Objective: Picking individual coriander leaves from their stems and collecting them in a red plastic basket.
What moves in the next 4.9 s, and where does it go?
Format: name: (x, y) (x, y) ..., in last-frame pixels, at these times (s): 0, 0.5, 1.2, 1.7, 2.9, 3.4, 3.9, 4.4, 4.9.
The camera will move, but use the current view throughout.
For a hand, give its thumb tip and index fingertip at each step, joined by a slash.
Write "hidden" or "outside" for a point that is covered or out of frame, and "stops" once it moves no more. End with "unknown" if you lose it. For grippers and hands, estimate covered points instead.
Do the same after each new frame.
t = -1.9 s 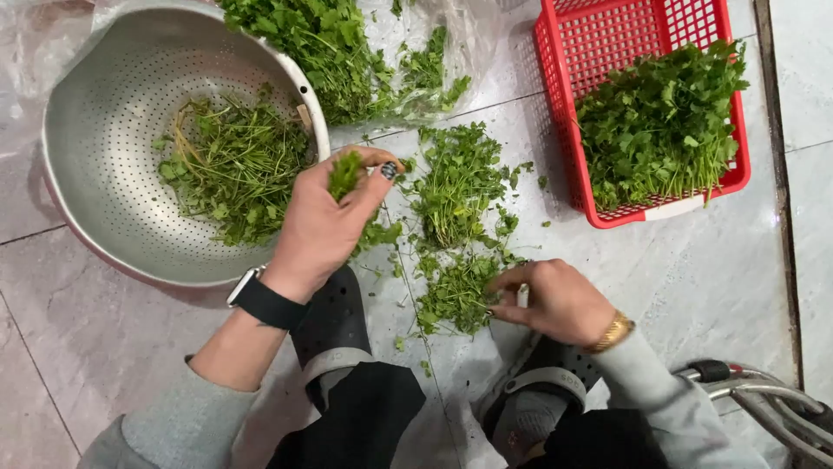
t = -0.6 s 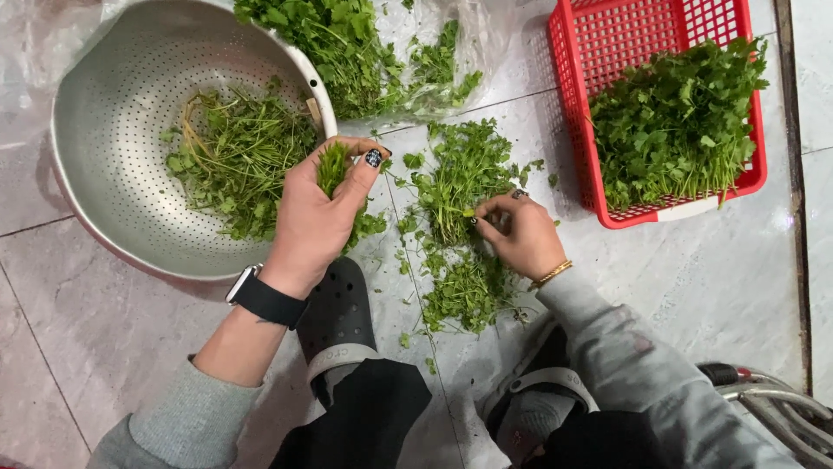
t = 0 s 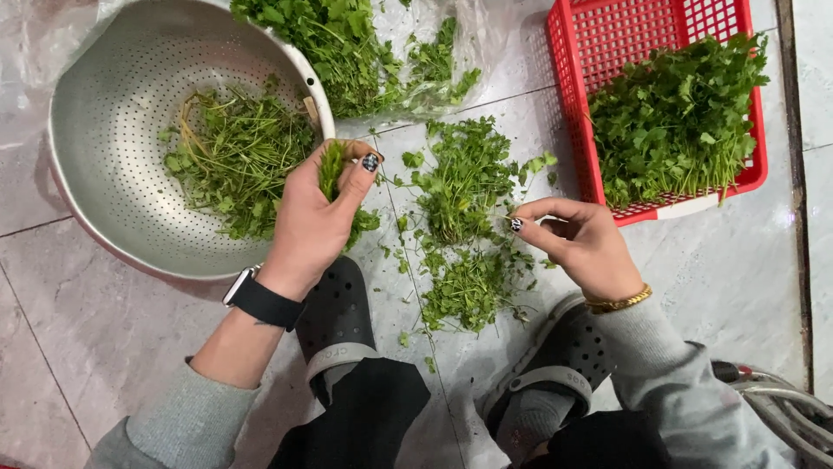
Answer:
bunch of coriander sprigs: (338, 185) (422, 211) (413, 223) (395, 207) (413, 230) (351, 197) (353, 194) (363, 203) (378, 203)
thin coriander sprig: (495, 218) (475, 232) (464, 239) hidden hidden hidden hidden hidden hidden
leafy coriander sprig: hidden hidden hidden hidden hidden (449, 220) (464, 189) (472, 189) (497, 170)
left hand: (370, 163)/(375, 158) (426, 210)/(459, 191) (442, 223)/(451, 221) (403, 200)/(420, 202) (432, 229)/(445, 218) (362, 171)/(379, 180) (363, 166)/(375, 166) (379, 186)/(403, 186) (399, 183)/(412, 188)
right hand: (520, 232)/(519, 218) (503, 243)/(501, 228) (489, 246)/(486, 237) (501, 252)/(495, 246) (462, 295)/(454, 289) (456, 237)/(461, 236) (489, 213)/(486, 200) (522, 211)/(517, 200) (547, 209)/(543, 202)

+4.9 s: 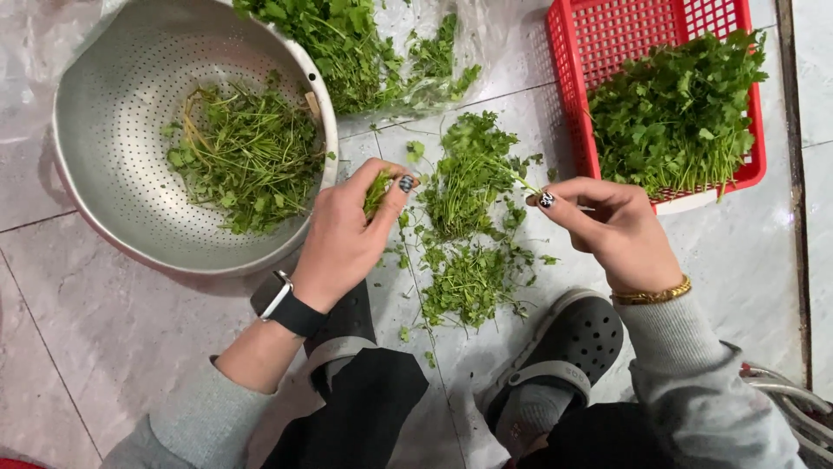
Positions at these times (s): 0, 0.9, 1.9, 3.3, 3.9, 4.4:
bunch of coriander sprigs: (377, 199) (389, 220) (398, 204) (370, 236) (381, 242) (382, 246)
loose clump of coriander stalks: (466, 180) (466, 180) (466, 180) (466, 180) (466, 180) (464, 159)
leafy coriander sprig: (497, 167) (476, 227) (469, 217) hidden hidden hidden
left hand: (398, 180)/(412, 184) (427, 227)/(474, 206) (431, 199)/(435, 191) (396, 202)/(386, 234) (402, 214)/(396, 243) (404, 219)/(400, 236)
right hand: (548, 206)/(544, 199) (518, 251)/(510, 237) (505, 243)/(498, 231) (462, 226)/(468, 225) (452, 227)/(478, 234) (460, 217)/(466, 216)

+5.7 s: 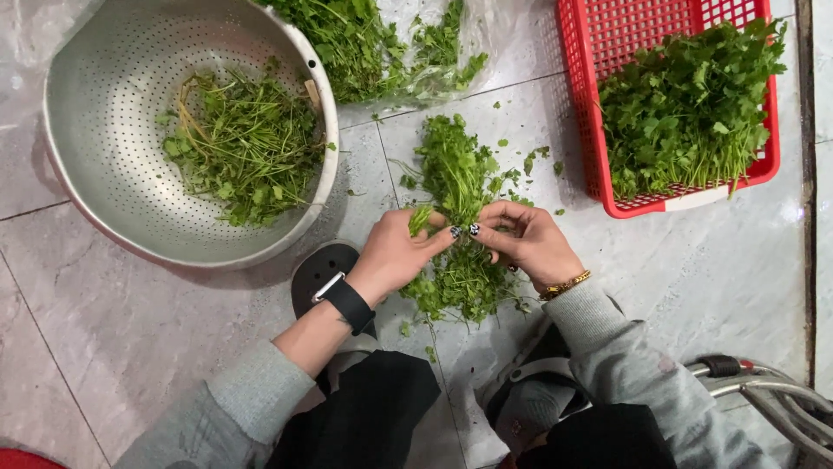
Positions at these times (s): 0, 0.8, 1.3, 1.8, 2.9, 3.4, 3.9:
bunch of coriander sprigs: (419, 234) (378, 230) (402, 240) (405, 211) (367, 194) (411, 235) (379, 213)
thin coriander sprig: (457, 202) (434, 182) (445, 189) (455, 211) (492, 251) (473, 275) (453, 312)
left hand: (449, 226)/(438, 221) (409, 216)/(402, 215) (437, 237)/(425, 232) (425, 211)/(457, 186) (386, 172)/(399, 170) (434, 249)/(469, 242) (408, 201)/(418, 197)
right hand: (478, 231)/(478, 221) (518, 201)/(521, 186) (456, 222)/(454, 222) (472, 236)/(469, 228) (514, 274)/(504, 263) (501, 293)/(487, 279) (472, 325)/(460, 311)

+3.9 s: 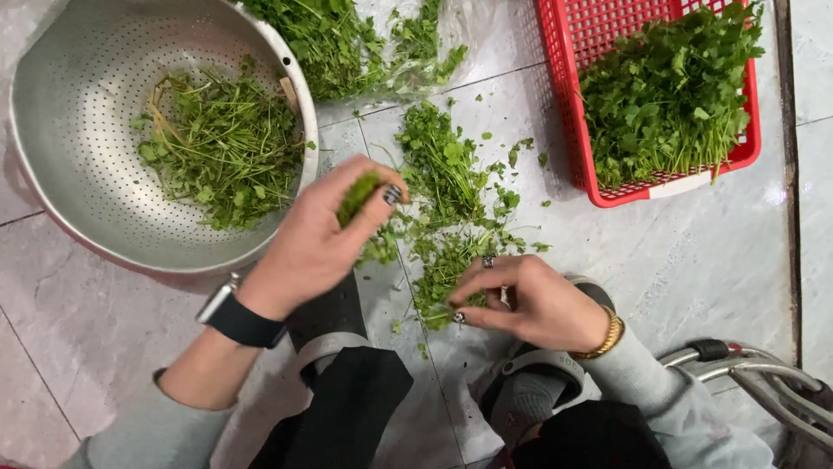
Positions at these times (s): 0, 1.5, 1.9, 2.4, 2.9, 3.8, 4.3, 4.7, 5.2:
bunch of coriander sprigs: (364, 212) (371, 249) (375, 246) (380, 244) (380, 243) (341, 264) (362, 260) (359, 255) (375, 228)
small coriander sprig: hidden (437, 237) (437, 250) (435, 263) (444, 266) hidden hidden hidden hidden
left hand: (394, 199)/(404, 195) (401, 205)/(409, 222) (411, 207)/(418, 214) (420, 214)/(424, 213) (422, 217)/(425, 216) (357, 239)/(354, 257) (379, 240)/(364, 223) (375, 239)/(368, 226) (410, 220)/(419, 193)
right hand: (465, 322)/(452, 309) (454, 243)/(448, 231) (455, 269)/(444, 255) (453, 279)/(440, 270) (461, 272)/(446, 267) (497, 305)/(491, 302) (421, 178)/(417, 165) (425, 169)/(426, 158) (482, 186)/(468, 178)

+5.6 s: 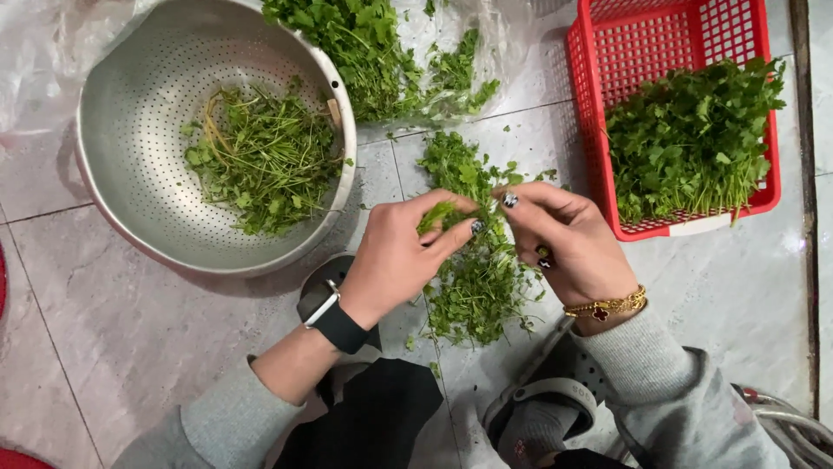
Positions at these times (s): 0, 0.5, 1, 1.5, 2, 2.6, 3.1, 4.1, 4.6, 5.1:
bunch of coriander sprigs: (432, 224) (414, 225) (425, 223) (417, 218) (415, 221) (389, 223) (383, 245) (427, 263) (372, 231) (382, 236)
loose clump of coriander stalks: (462, 180) (458, 172) (458, 172) (458, 172) (458, 172) (480, 179) (490, 176) stops
left hand: (466, 224)/(468, 207) (456, 203)/(455, 190) (443, 224)/(436, 194) (444, 222)/(456, 202) (447, 221)/(447, 205) (409, 207)/(413, 199) (402, 221)/(376, 211) (465, 265)/(463, 261) (395, 197)/(403, 205) (405, 185)/(398, 222)
right hand: (511, 200)/(499, 193) (475, 224)/(463, 209) (482, 221)/(475, 214) (469, 229)/(467, 215) (477, 226)/(470, 219) (525, 206)/(529, 169) (440, 226)/(445, 222) (481, 251)/(476, 238) (496, 300)/(486, 293) (529, 226)/(544, 205)

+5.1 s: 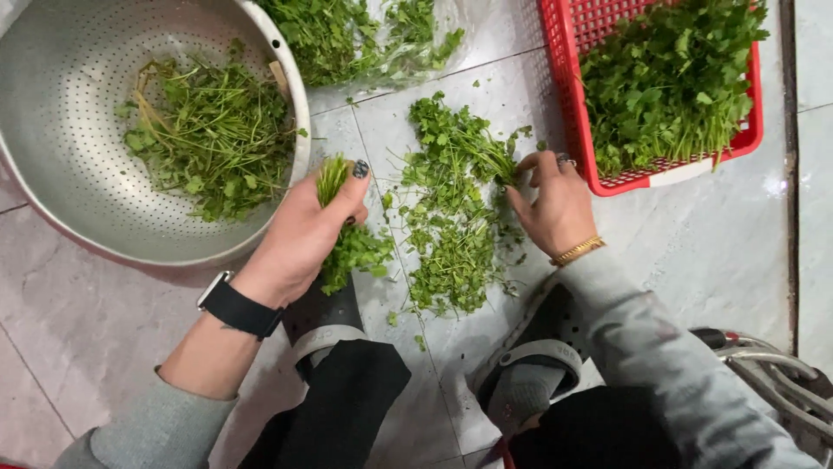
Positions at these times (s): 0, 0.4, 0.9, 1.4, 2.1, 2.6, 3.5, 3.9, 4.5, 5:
bunch of coriander sprigs: (344, 219) (356, 225) (357, 222) (359, 226) (398, 204) (431, 173) (315, 158) (279, 132) (331, 176) (402, 210)
loose clump of coriander stalks: (459, 141) (459, 141) (459, 141) (459, 141) (459, 141) (459, 141) (441, 141) (463, 140) stops
thin coriander sprig: hidden hidden (459, 192) (485, 195) (474, 210) (478, 181) (365, 133) (326, 113) hidden hidden
left hand: (364, 161)/(361, 202) (386, 182)/(383, 200) (381, 181)/(387, 193) (386, 191)/(392, 197) (438, 212)/(470, 185) (459, 181)/(470, 176) (340, 117)/(349, 109) (286, 85)/(300, 79) (340, 131)/(355, 125) (446, 198)/(455, 180)
right hand: (508, 193)/(524, 170) (493, 181)/(501, 176) (457, 205)/(465, 201) (488, 221)/(495, 199) (492, 229)/(488, 220) (498, 202)/(491, 198) (486, 177)/(493, 167) (512, 175)/(514, 157) (521, 184)/(530, 152) (487, 217)/(506, 181)

